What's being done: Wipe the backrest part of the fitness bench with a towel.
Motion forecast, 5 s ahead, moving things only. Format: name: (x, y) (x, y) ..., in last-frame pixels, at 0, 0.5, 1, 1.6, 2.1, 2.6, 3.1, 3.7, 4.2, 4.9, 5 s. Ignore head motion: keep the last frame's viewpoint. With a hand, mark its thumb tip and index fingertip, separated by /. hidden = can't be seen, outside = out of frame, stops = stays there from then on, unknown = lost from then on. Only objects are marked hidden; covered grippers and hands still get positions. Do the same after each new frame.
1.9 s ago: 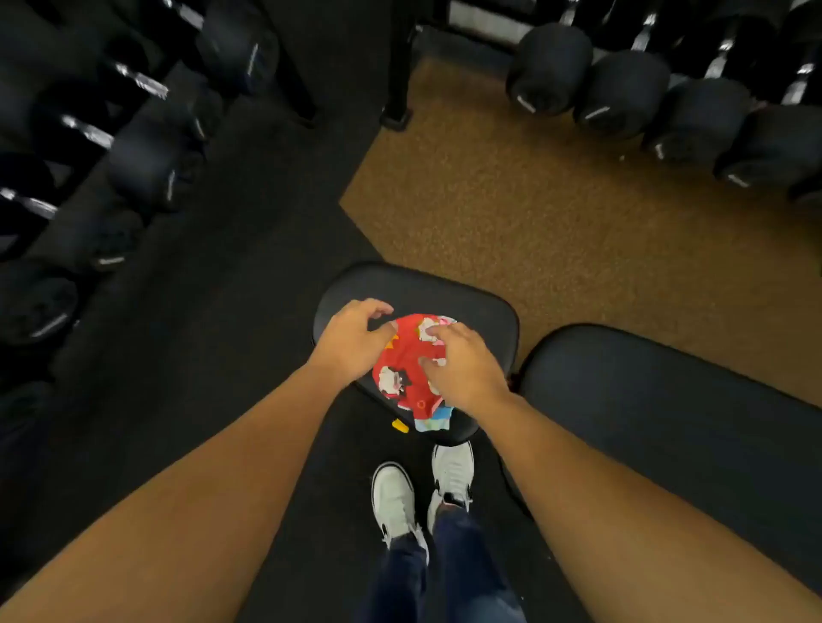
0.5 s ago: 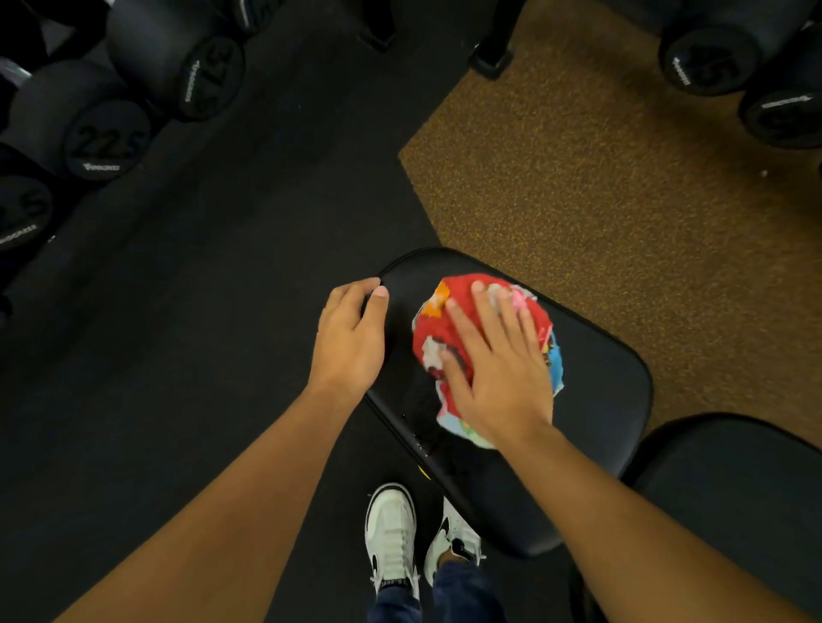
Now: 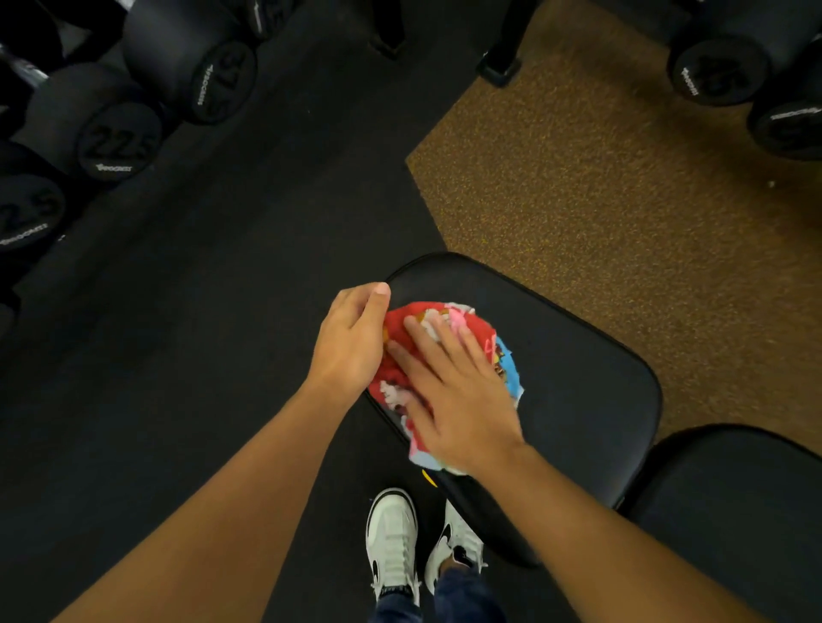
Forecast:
round multicolored patterned towel: (444, 382) (442, 381) (448, 344) (497, 358) (552, 452) (519, 471) (534, 465) (582, 396) (592, 397) (473, 429) (481, 408)
left hand: (379, 281)/(390, 279) (380, 284)/(394, 281) (366, 311)/(381, 303) (398, 346)/(394, 320) (424, 396)/(423, 339) (445, 402)/(458, 349) (475, 393)/(476, 345) (465, 396)/(474, 350) (434, 376)/(442, 335) (468, 400)/(480, 365) (475, 389)/(478, 371)
right hand: (402, 386)/(399, 340) (392, 385)/(396, 335) (402, 336)/(411, 288) (457, 346)/(467, 299) (515, 437)/(524, 385) (476, 470)/(480, 417) (483, 457)/(496, 404) (543, 368)/(571, 327) (555, 374)/(580, 332) (486, 384)/(462, 383) (492, 374)/(472, 372)

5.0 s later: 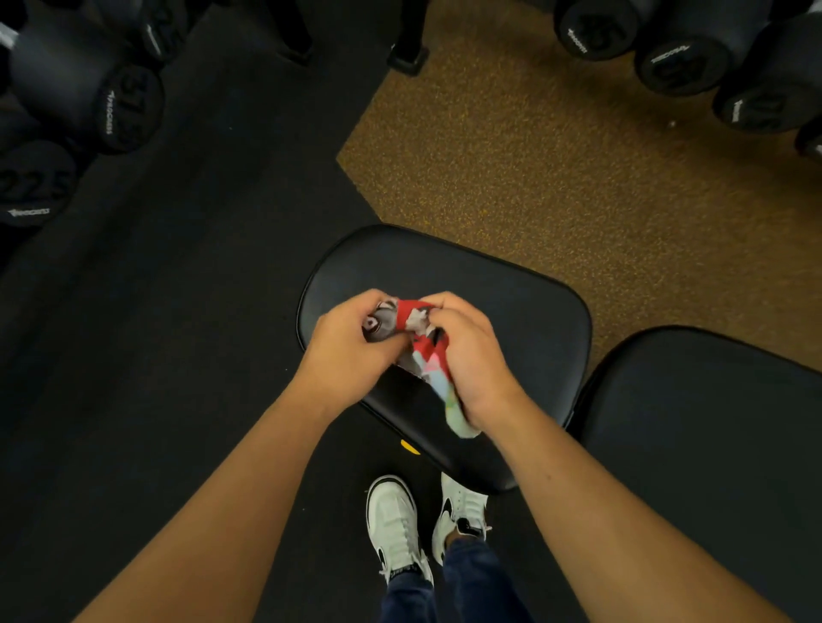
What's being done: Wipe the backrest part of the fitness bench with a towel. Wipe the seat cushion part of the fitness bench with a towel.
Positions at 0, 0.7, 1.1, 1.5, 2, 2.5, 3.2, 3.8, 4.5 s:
round multicolored patterned towel: (420, 352) (424, 327) (418, 382) (455, 292) (503, 364) (493, 428) (610, 461) (710, 397) (690, 403)
left hand: (412, 337)/(411, 319) (368, 330)/(362, 302) (350, 324)/(350, 300) (344, 320)/(349, 300) (354, 318)/(349, 301) (431, 372)/(421, 339) (600, 447)/(602, 420) (620, 441)/(591, 420) (590, 466)/(576, 448)
right hand: (425, 319)/(404, 320) (400, 318)/(403, 280) (371, 404)/(371, 350) (406, 286)/(430, 241) (464, 367)/(469, 318) (461, 436)/(462, 381) (605, 423)/(610, 405) (665, 415)/(639, 363) (643, 420)/(628, 362)

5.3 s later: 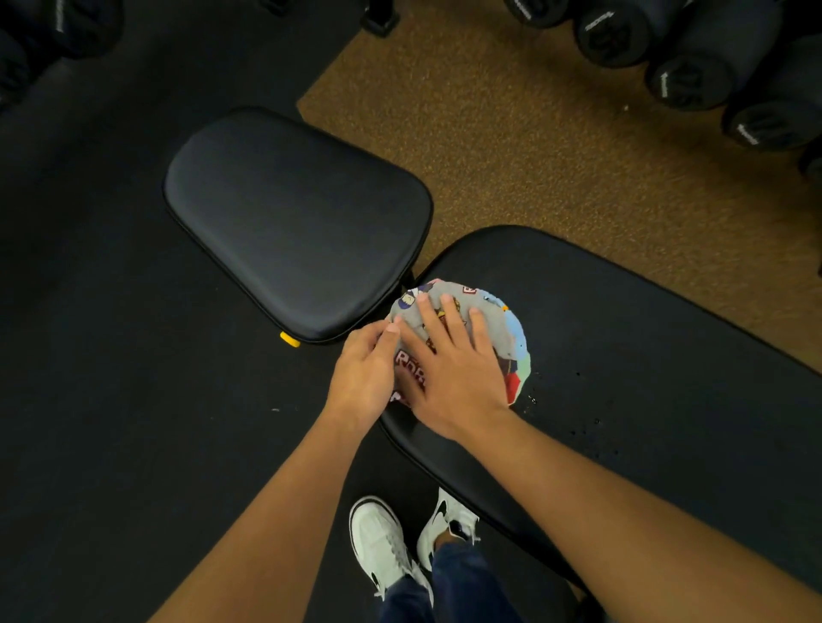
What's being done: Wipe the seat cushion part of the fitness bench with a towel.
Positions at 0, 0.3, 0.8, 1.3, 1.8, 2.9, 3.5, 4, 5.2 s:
round multicolored patterned towel: (457, 347) (451, 402) (455, 381) (463, 414) (490, 368) (510, 372) (548, 356) (629, 326) (609, 418)
left hand: (389, 324)/(398, 317) (395, 325)/(399, 319) (398, 331)/(400, 323) (407, 337)/(394, 324) (412, 347)/(414, 327) (453, 333)/(448, 323) (485, 344)/(479, 327) (510, 352)/(505, 337) (548, 392)/(537, 362)
right hand: (399, 365)/(403, 315) (392, 432)/(386, 378) (401, 404)/(396, 350) (415, 439)/(403, 387) (441, 386)/(439, 338) (475, 391)/(461, 347) (504, 371)/(502, 326) (598, 328)/(598, 288) (571, 440)/(565, 391)

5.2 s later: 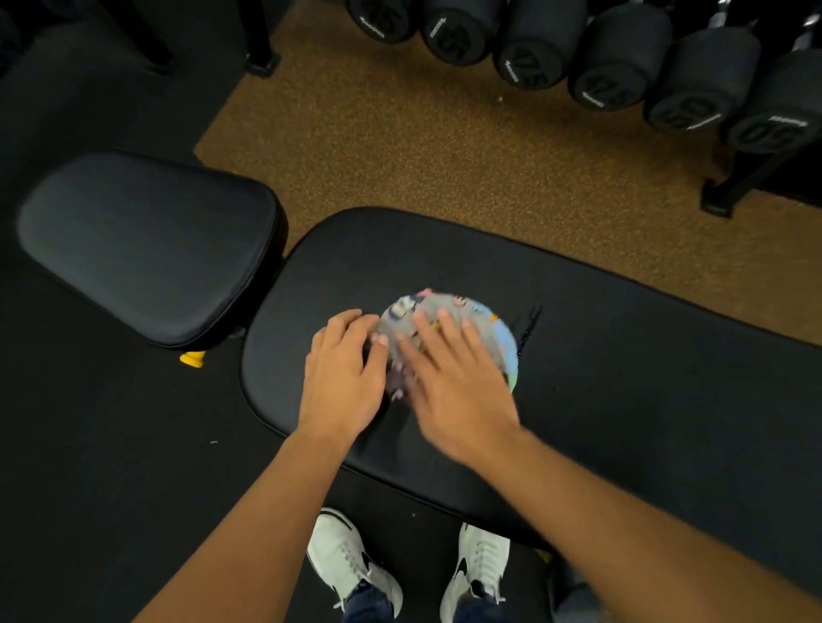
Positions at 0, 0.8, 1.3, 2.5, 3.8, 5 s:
round multicolored patterned towel: (444, 351) (502, 300) (477, 352) (334, 302) (449, 350) (538, 351)
left hand: (379, 337)/(375, 316) (413, 362)/(407, 335) (403, 366)/(403, 336) (288, 325)/(301, 306) (477, 340)/(464, 301) (574, 334)/(559, 293)
right hand: (408, 375)/(409, 337) (470, 318)/(472, 275) (447, 374)/(445, 335) (297, 318)/(296, 275) (527, 236)/(526, 239) (684, 236)/(630, 278)

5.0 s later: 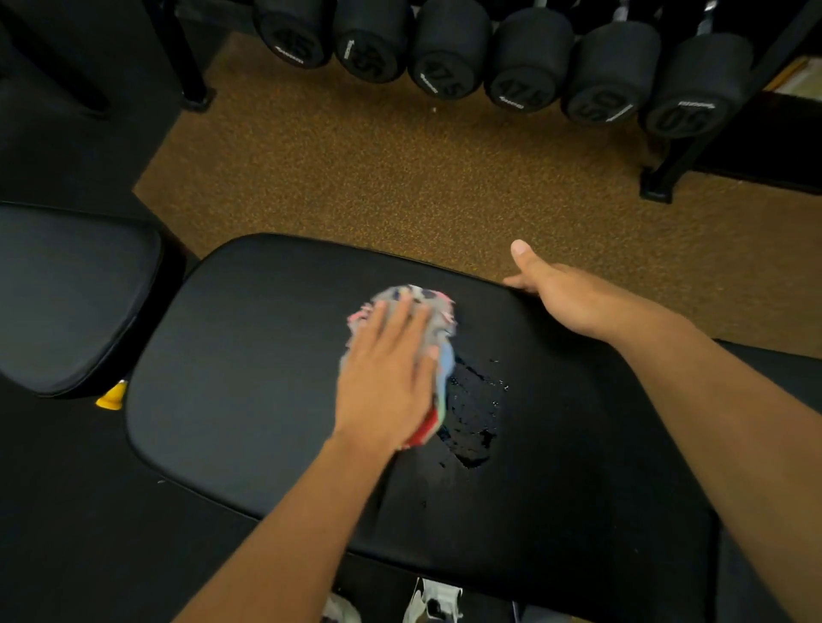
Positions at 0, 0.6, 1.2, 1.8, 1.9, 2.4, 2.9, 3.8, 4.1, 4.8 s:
round multicolored patterned towel: (401, 365) (446, 375) (511, 401) (546, 469) (533, 471) (405, 443) (479, 492) (497, 465) (518, 499) (652, 531)
left hand: (430, 344)/(422, 304) (475, 355)/(469, 314) (545, 388)/(550, 343) (570, 449)/(584, 406) (529, 442)/(539, 393) (400, 479)/(399, 418) (512, 541)/(501, 489) (539, 471)/(521, 402) (562, 500)/(527, 436) (706, 546)/(666, 474)
right hand: (516, 237)/(498, 280) (543, 237)/(517, 292) (603, 250)/(564, 326) (590, 254)/(562, 322) (589, 255)/(563, 322) (583, 262)/(560, 316) (580, 296)/(582, 292) (578, 315)/(582, 295) (579, 308)/(578, 295) (578, 307)/(573, 289)

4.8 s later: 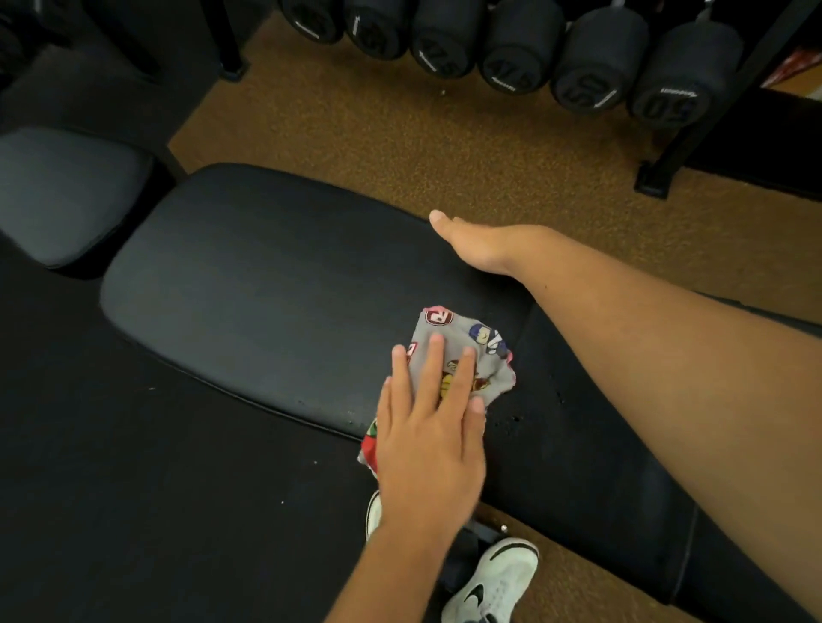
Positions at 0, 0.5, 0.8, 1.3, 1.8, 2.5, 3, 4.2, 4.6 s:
round multicolored patterned towel: (439, 385) (441, 374) (440, 372) (376, 280) (464, 312) (479, 316) (420, 303) (454, 382) (406, 199)
left hand: (473, 396)/(467, 349) (463, 391)/(470, 350) (465, 379)/(463, 353) (353, 247)/(364, 254) (496, 287)/(498, 277) (524, 295)/(523, 251) (459, 286)/(457, 245) (414, 352)/(397, 317) (379, 212)/(375, 201)
right hand: (430, 216)/(456, 217) (452, 201)/(473, 228) (454, 196)/(467, 228) (459, 189)/(461, 237) (488, 168)/(484, 215) (495, 170)/(485, 228) (471, 178)/(467, 219) (424, 307)/(427, 307) (413, 178)/(421, 173)

